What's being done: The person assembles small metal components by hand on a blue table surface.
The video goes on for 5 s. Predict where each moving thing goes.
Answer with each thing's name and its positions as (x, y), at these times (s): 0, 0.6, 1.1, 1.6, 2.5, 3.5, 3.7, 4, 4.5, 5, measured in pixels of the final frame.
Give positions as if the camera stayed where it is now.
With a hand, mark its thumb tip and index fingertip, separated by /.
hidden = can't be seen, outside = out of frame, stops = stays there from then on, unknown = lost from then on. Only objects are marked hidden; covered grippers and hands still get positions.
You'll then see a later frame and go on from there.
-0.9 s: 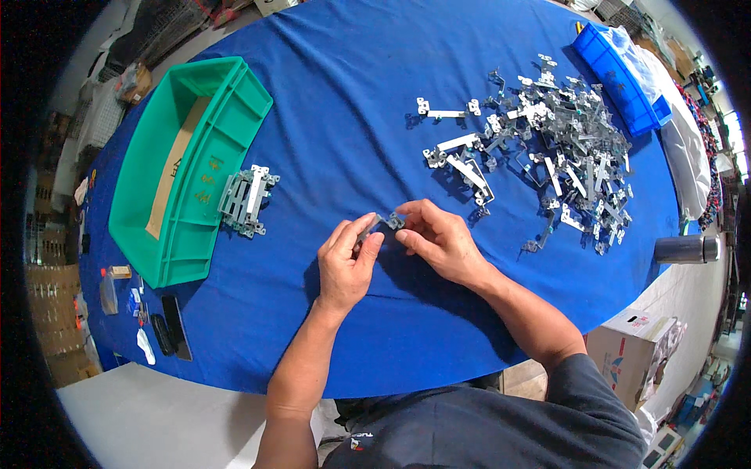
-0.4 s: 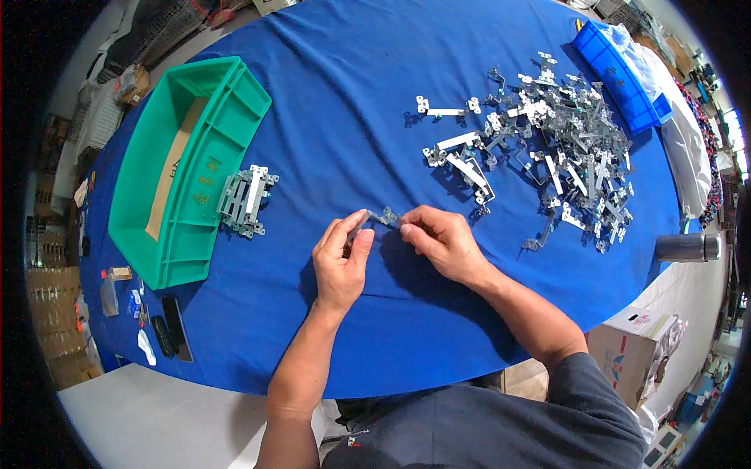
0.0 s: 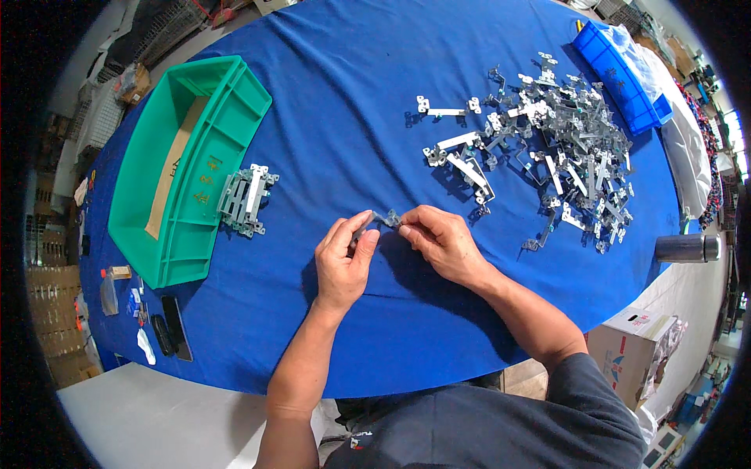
right hand: (402, 230)/(403, 226) (406, 224)/(405, 212) (403, 229)/(402, 227) (400, 230)/(401, 221) (404, 229)/(405, 226) (416, 212)/(410, 213) (416, 212)/(410, 215) (404, 231)/(402, 229) (403, 228)/(403, 225) (407, 222)/(405, 222)

